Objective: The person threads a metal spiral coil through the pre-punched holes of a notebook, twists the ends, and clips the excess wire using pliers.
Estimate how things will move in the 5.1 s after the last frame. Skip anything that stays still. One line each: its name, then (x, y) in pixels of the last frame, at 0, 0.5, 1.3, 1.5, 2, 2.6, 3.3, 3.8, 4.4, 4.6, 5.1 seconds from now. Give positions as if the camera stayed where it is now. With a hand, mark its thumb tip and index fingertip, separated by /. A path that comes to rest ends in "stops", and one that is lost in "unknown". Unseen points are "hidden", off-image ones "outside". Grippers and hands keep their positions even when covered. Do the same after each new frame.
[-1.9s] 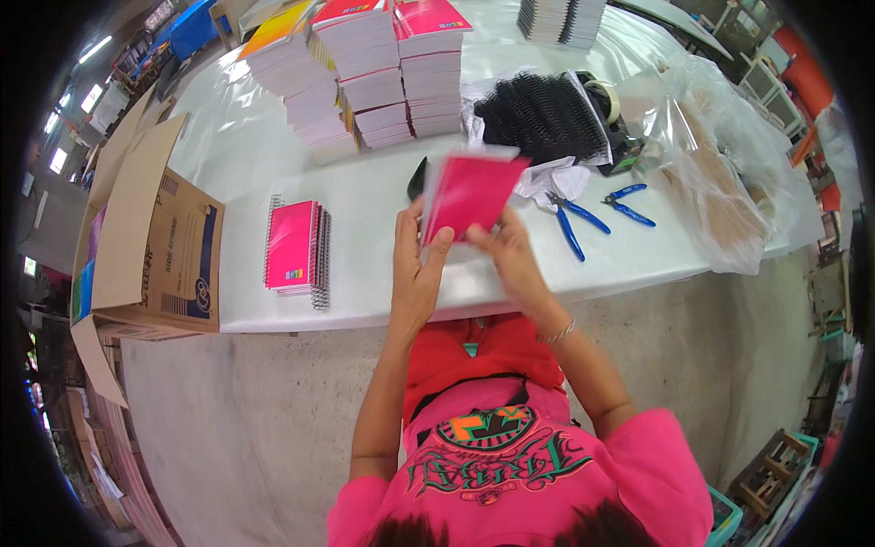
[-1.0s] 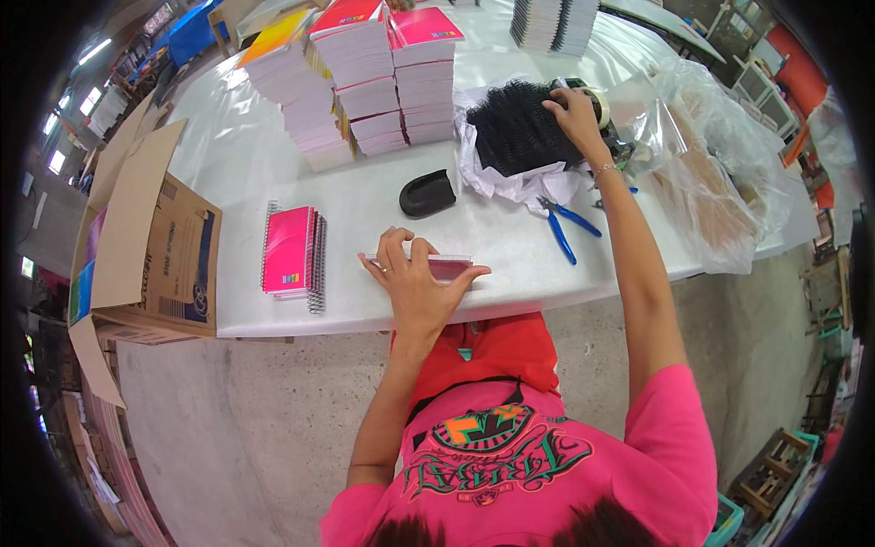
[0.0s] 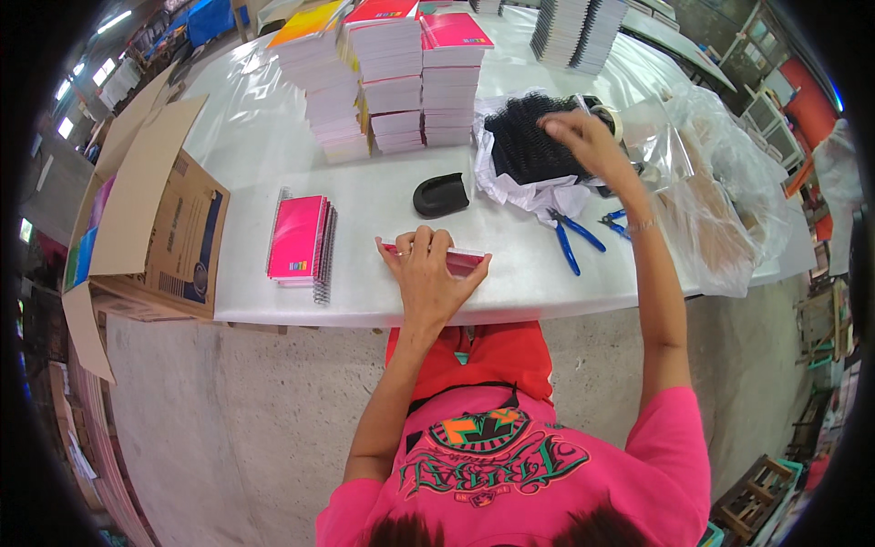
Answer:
pink notebook: (444, 260) (447, 257) (446, 249) (446, 246) (447, 251) (428, 252) (417, 265) (425, 263) (429, 260) (433, 260) (444, 263)
metal spiral coil: hidden (514, 246) (513, 245) (515, 246) (524, 242) (514, 258) (494, 293) (496, 290) (499, 281) (502, 284) (493, 278)
black rubber pad: (440, 196) (440, 196) (440, 196) (440, 196) (440, 196) (442, 195) (461, 230) (491, 253) (471, 243) stops
left hand: (479, 260)/(448, 251) (484, 262)/(456, 248) (487, 260)/(455, 243) (485, 256)/(454, 237) (475, 253)/(455, 235) (428, 254)/(412, 238) (441, 276)/(398, 236) (448, 277)/(403, 229) (446, 272)/(394, 212) (444, 266)/(400, 212) (438, 262)/(416, 221)
right hand: (549, 129)/(544, 124) (502, 255)/(498, 240) (499, 253)/(499, 240) (496, 255)/(498, 241) (489, 244)/(494, 237) (458, 202)/(456, 185) (475, 266)/(472, 233) (503, 272)/(497, 259) (489, 262)/(489, 249) (497, 264)/(491, 248) (497, 255)/(493, 241)

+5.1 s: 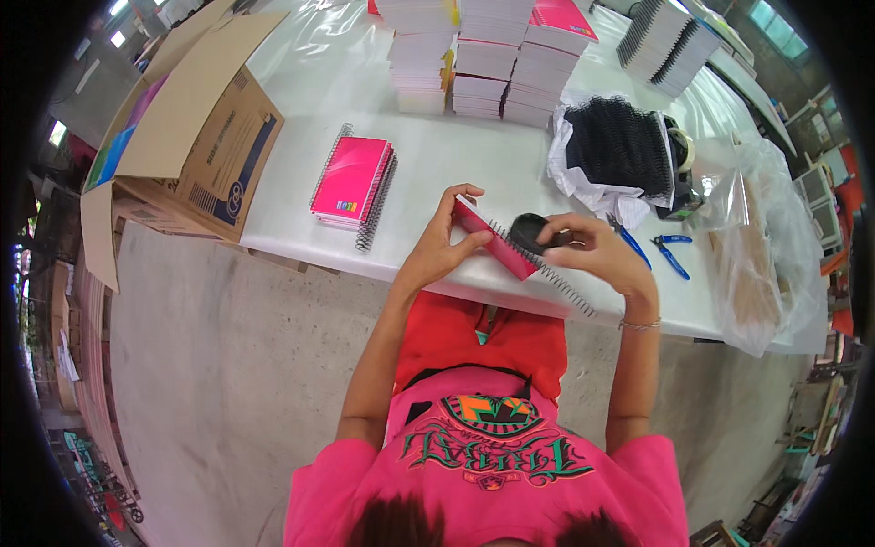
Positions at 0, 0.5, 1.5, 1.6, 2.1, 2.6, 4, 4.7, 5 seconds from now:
metal spiral coil: (541, 267) (533, 259) (527, 247) (526, 247) (528, 233) (542, 233) (515, 223) (513, 221) (503, 218)
black rubber pad: (535, 232) (536, 225) (527, 220) (529, 210) (538, 195) stops
large blue-handled pliers: (625, 241) (625, 241) (625, 241) (625, 241) (625, 241) (625, 241) (550, 269) (480, 274) (487, 290)
left hand: (489, 237)/(477, 191) (488, 239)/(481, 194) (488, 233)/(492, 199) (487, 230)/(493, 199) (490, 238)/(491, 230) (489, 243)/(484, 236) (469, 237)/(473, 223) (461, 245)/(472, 226) (463, 248)/(470, 224)
right hand: (553, 245)/(550, 231) (543, 244)/(548, 228) (526, 243)/(534, 223) (527, 238)/(534, 221) (505, 249)/(509, 206) (503, 240)/(508, 226) (532, 290)/(552, 256) (475, 307)/(494, 258) (511, 295)/(467, 287)

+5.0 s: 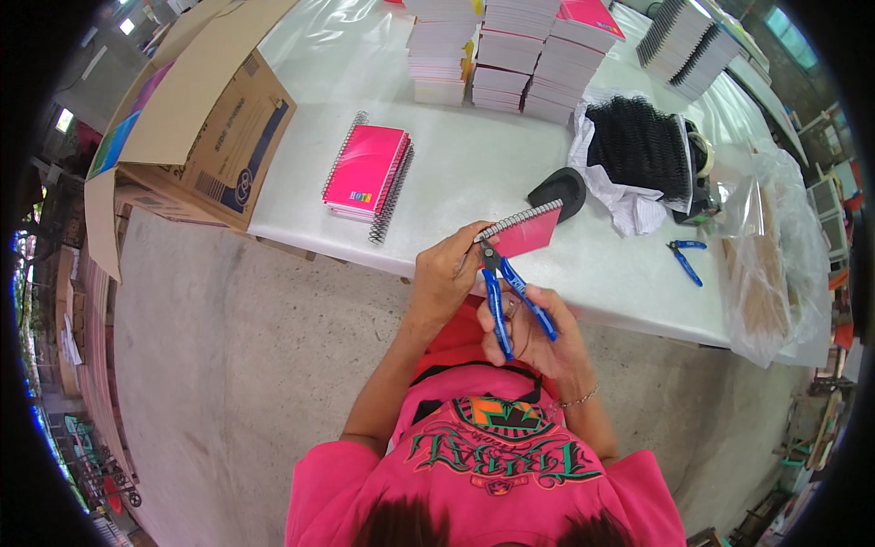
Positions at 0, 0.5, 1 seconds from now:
pink notebook: (521, 231) (381, 122) (359, 163)
metal spiral coil: (522, 216) (379, 81) (381, 151)
large blue-handled pliers: (507, 291) (643, 249) (639, 249)
left hand: (480, 245)/(488, 221) (324, 117)/(335, 108) (388, 108)/(406, 114)
right hand: (529, 296)/(483, 286) (634, 262)/(649, 239) (633, 261)/(648, 240)

